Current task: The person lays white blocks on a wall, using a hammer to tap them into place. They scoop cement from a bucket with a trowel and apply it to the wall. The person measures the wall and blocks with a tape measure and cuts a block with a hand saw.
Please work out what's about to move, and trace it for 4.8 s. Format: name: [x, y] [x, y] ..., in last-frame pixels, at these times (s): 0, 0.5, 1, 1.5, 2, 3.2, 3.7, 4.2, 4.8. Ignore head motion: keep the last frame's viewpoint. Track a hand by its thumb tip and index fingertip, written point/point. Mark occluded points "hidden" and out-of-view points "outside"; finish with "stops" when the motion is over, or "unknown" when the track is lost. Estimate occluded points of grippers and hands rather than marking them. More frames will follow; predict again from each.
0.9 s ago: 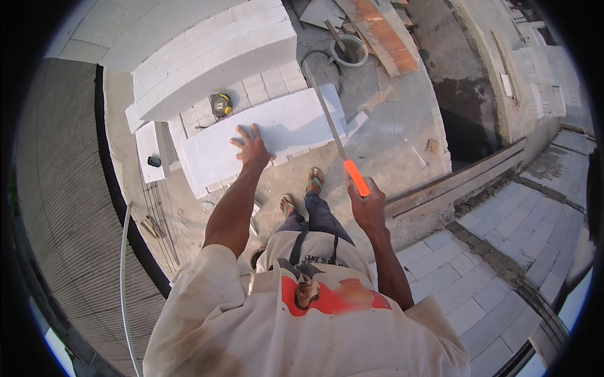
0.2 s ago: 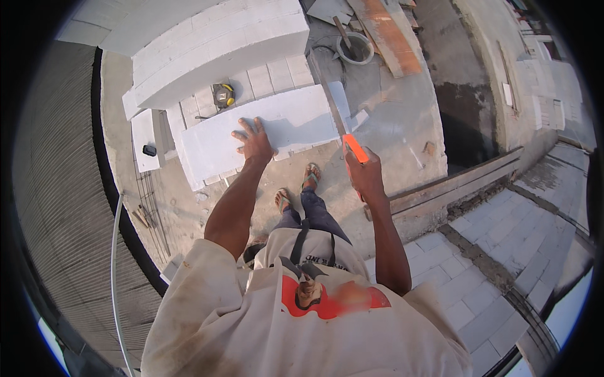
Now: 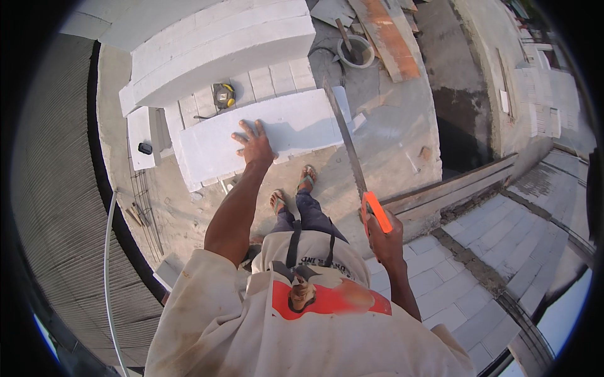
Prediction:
hand saw with orange handle: [356, 166] [355, 169] [353, 169] [349, 160] [346, 160] [350, 182] [351, 186] [352, 191] [351, 181]
right hand: [367, 206]/[369, 211] [367, 218]/[368, 218] [363, 215]/[365, 215] [360, 201]/[361, 203] [357, 205]/[359, 207] [359, 229]/[360, 231] [361, 234]/[361, 232] [361, 239]/[361, 234] [363, 225]/[362, 224]

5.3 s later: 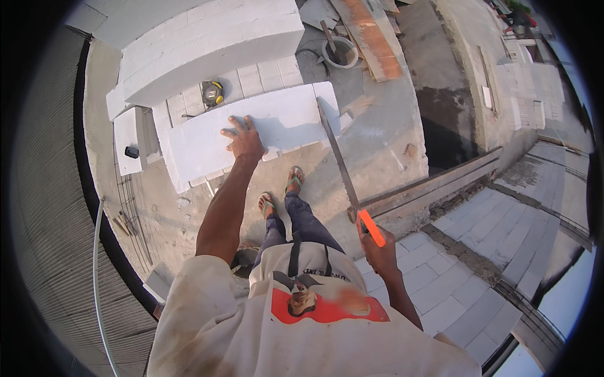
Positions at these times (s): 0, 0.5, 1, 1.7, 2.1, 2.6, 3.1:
hand saw with orange handle: [346, 179] [345, 184] [345, 188] [336, 148] [344, 197] stops
right hand: [362, 222]/[363, 226] [357, 230]/[360, 232] [354, 231]/[355, 232] [347, 191]/[350, 196] [354, 244]/[355, 246] [354, 237]/[355, 238] [356, 244]/[357, 244]

